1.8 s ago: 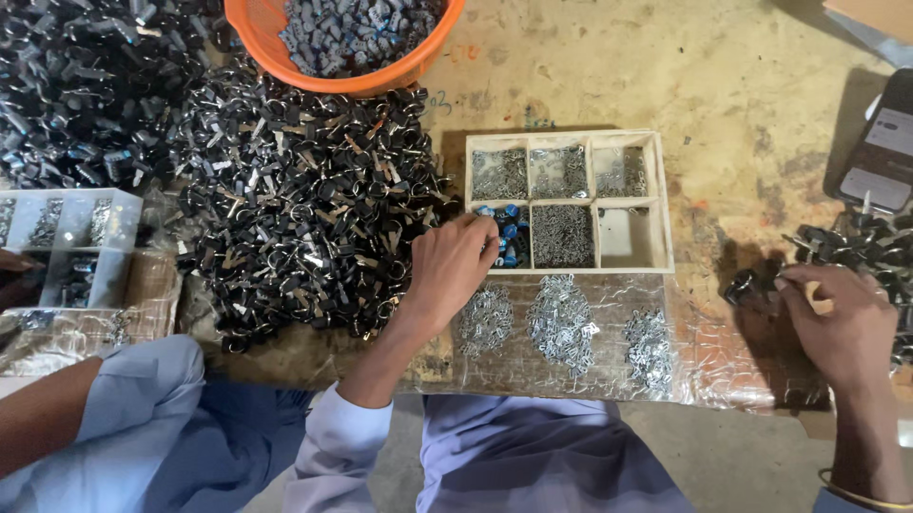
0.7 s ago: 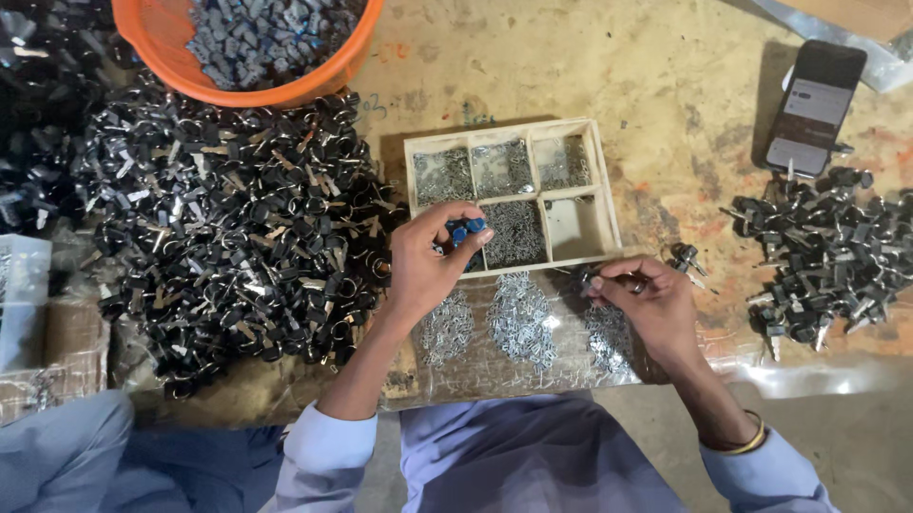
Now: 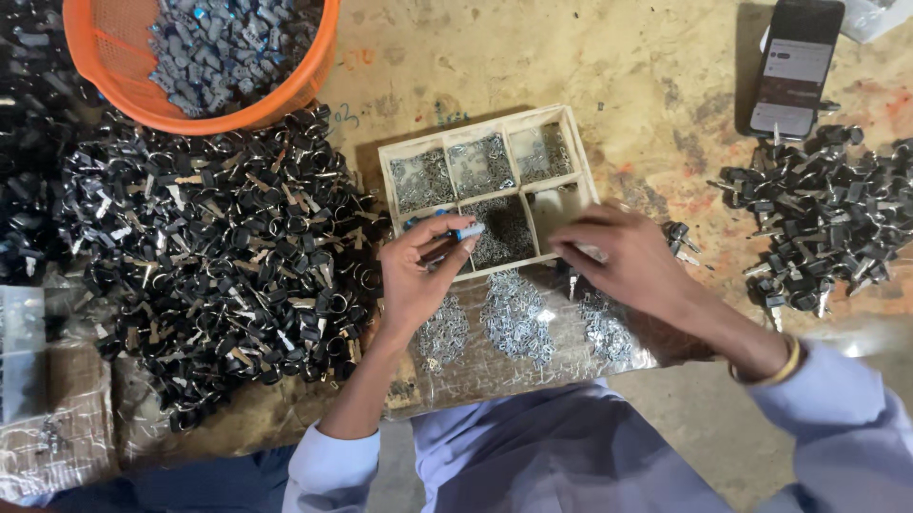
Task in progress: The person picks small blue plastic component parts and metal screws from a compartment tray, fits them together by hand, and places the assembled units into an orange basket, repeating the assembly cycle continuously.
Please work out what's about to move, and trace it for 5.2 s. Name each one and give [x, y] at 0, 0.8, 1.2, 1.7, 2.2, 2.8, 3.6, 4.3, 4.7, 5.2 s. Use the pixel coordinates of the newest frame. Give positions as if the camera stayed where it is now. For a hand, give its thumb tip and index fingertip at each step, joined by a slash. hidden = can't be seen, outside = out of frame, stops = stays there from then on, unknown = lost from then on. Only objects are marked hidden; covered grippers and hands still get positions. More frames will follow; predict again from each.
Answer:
small metal lock cylinder with blue cap: [466, 232] [469, 235] [484, 227] [490, 232] [498, 235] [496, 239] [496, 239] [497, 232] [496, 237] [497, 241]
left hand: [469, 244]/[467, 221] [476, 246]/[470, 224] [484, 240]/[478, 222] [494, 241]/[484, 225] [502, 244]/[493, 225] [500, 247]/[489, 233] stops
right hand: [564, 252]/[558, 241] [513, 228]/[517, 218] [511, 216]/[502, 207] [507, 228]/[497, 217] [514, 229]/[503, 219] [507, 235]/[496, 226] [511, 236]/[500, 230] [523, 216]/[521, 204] [511, 228]/[501, 224] [509, 233]/[502, 225]

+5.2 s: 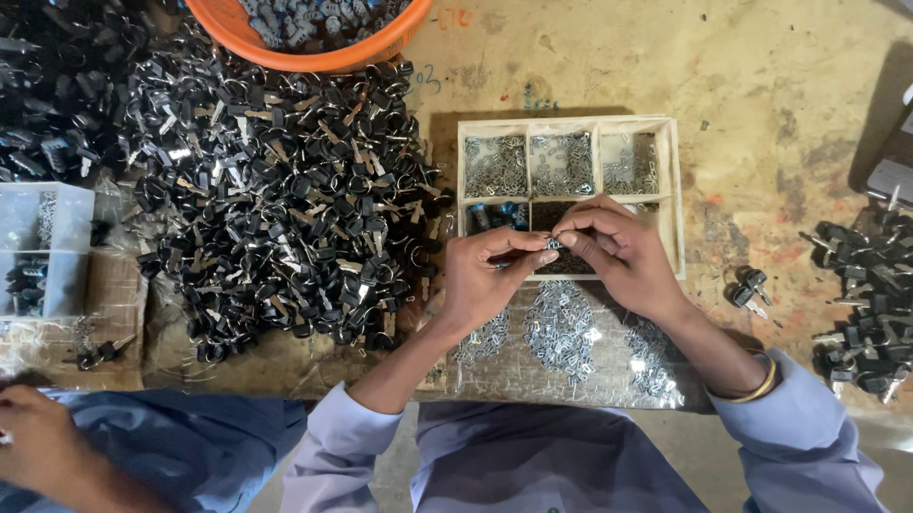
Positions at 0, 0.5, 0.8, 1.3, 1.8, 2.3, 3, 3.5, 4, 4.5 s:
small metal lock cylinder with blue cap: [552, 244] [553, 242] [550, 243] [558, 240] [553, 243] [554, 239] [536, 372] [549, 425] [535, 413] [534, 411]
left hand: [546, 253]/[544, 241] [547, 253]/[544, 239] [548, 255]/[543, 241] [546, 254]/[544, 241] [547, 253]/[542, 241] [546, 254]/[542, 239] [528, 383]/[523, 374] [541, 438]/[535, 426] [529, 427]/[522, 415] [529, 425]/[522, 413]
right hand: [567, 239]/[561, 229] [575, 246]/[567, 232] [582, 257]/[560, 234] [580, 224]/[589, 215] [569, 239]/[565, 228] [638, 269]/[627, 249] [651, 319]/[642, 295] [620, 313]/[636, 296] [656, 318]/[646, 302] [631, 310]/[650, 295]

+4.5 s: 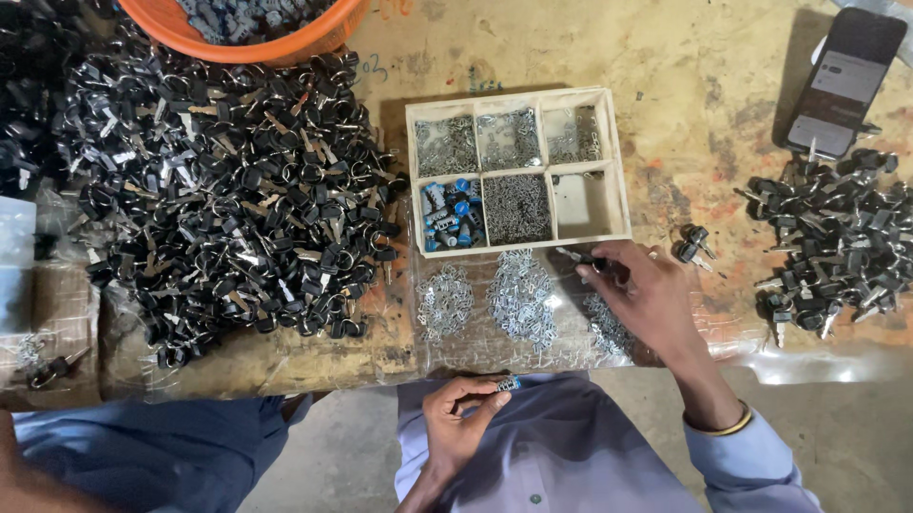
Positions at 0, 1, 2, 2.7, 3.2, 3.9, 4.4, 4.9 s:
small metal lock cylinder with blue cap: [506, 383] [499, 382] [495, 363] [490, 365] [475, 372] [515, 379] [499, 377] [497, 373]
left hand: [503, 398]/[495, 387] [497, 395]/[486, 383] [490, 378]/[481, 364] [487, 381]/[481, 366] [473, 388]/[465, 372] [509, 396]/[504, 383] [495, 394]/[487, 377] [492, 388]/[484, 371]
right hand: [586, 272]/[602, 256] [574, 337]/[584, 315] [522, 377]/[517, 366] [504, 376]/[500, 359] [506, 391]/[502, 380] [529, 396]/[532, 383] [562, 377]/[583, 331] [547, 391]/[541, 376]

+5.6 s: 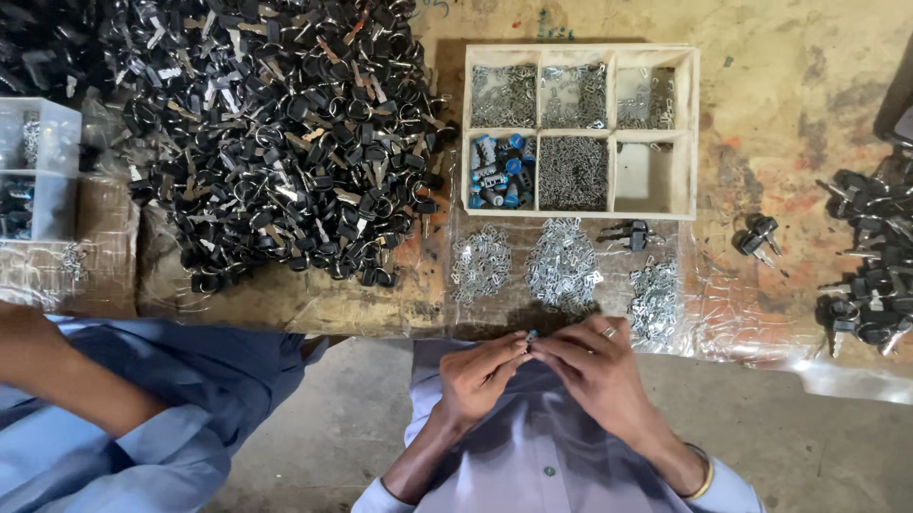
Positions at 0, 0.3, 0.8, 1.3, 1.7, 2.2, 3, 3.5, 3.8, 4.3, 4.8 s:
small metal lock cylinder with blue cap: [529, 339] [515, 337] [516, 335] [520, 335] [485, 330] [480, 325] [506, 329] [503, 332] [489, 328] [517, 327] [531, 334]
left hand: [519, 354]/[518, 340] [509, 352]/[504, 334] [508, 347]/[505, 334] [513, 347]/[509, 335] [476, 346]/[474, 331] [480, 344]/[470, 325] [505, 346]/[496, 325] [500, 349]/[491, 333] [488, 346]/[478, 326] [513, 346]/[505, 326] [519, 352]/[518, 339]
right hand: [536, 358]/[536, 339] [556, 356]/[558, 337] [535, 345]/[534, 333] [532, 346]/[538, 333] [514, 337]/[510, 301] [502, 348]/[514, 305] [527, 339]/[522, 329] [522, 339]/[510, 326] [526, 339]/[535, 297] [553, 342]/[556, 328] [538, 354]/[545, 319]

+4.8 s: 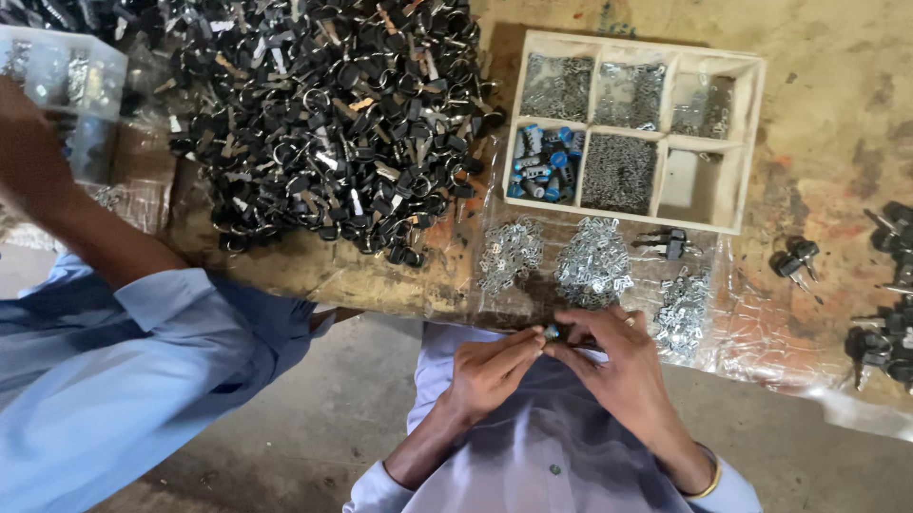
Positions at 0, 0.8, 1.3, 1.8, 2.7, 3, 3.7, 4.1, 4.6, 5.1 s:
small metal lock cylinder with blue cap: hidden hidden hidden hidden hidden [554, 163] [576, 154] [580, 156] [596, 167] [598, 182]
set of black-headed keys on a ring: [669, 242] [677, 347] [597, 343] hidden hidden hidden hidden hidden hidden hidden
set of black-headed keys on a ring: [793, 259] [793, 259] [793, 259] [793, 259] [787, 264] [689, 269] [675, 249] stops
left hand: [534, 350]/[537, 337] [546, 342]/[547, 327] [546, 340]/[548, 329] [547, 394]/[547, 355] [560, 168]/[551, 150] [556, 172]/[555, 148] [581, 168]/[587, 146] [582, 169]/[579, 153] [594, 177]/[594, 160] [598, 196]/[600, 167]
right hand: [554, 354]/[565, 320] [685, 345]/[695, 330] [568, 348]/[570, 327] outside/[890, 286] [792, 281]/[796, 258] [715, 268]/[703, 252] [705, 271]/[714, 253] [653, 203]/[650, 187] [630, 184]/[637, 172] [628, 187]/[627, 167]

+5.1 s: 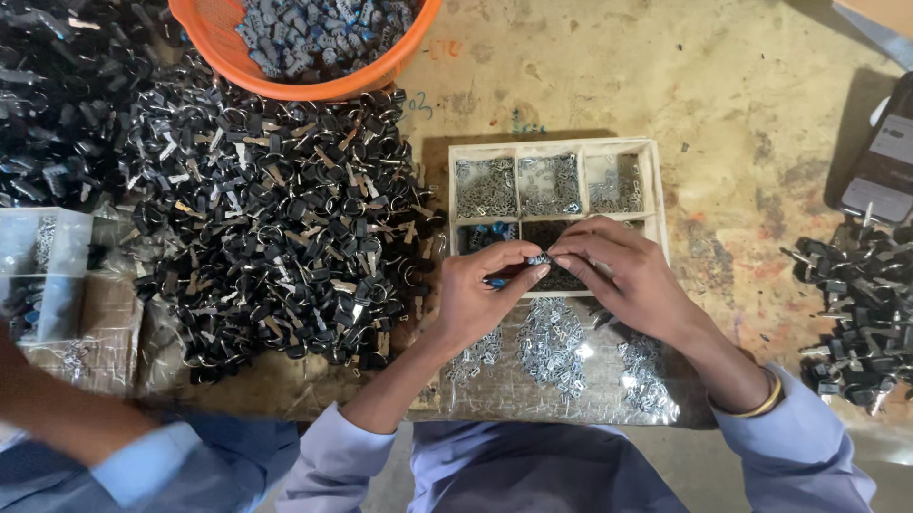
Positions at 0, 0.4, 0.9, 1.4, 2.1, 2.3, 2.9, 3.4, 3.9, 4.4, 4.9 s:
right hand: [563, 264]/[557, 247] [560, 272]/[553, 256] [567, 260]/[562, 247] [557, 267]/[551, 255] [566, 281]/[551, 258] [571, 284]/[552, 263] [567, 255]/[570, 244] [560, 254]/[550, 246] [556, 252]/[549, 247] [560, 255]/[547, 244] [552, 262]/[542, 247]

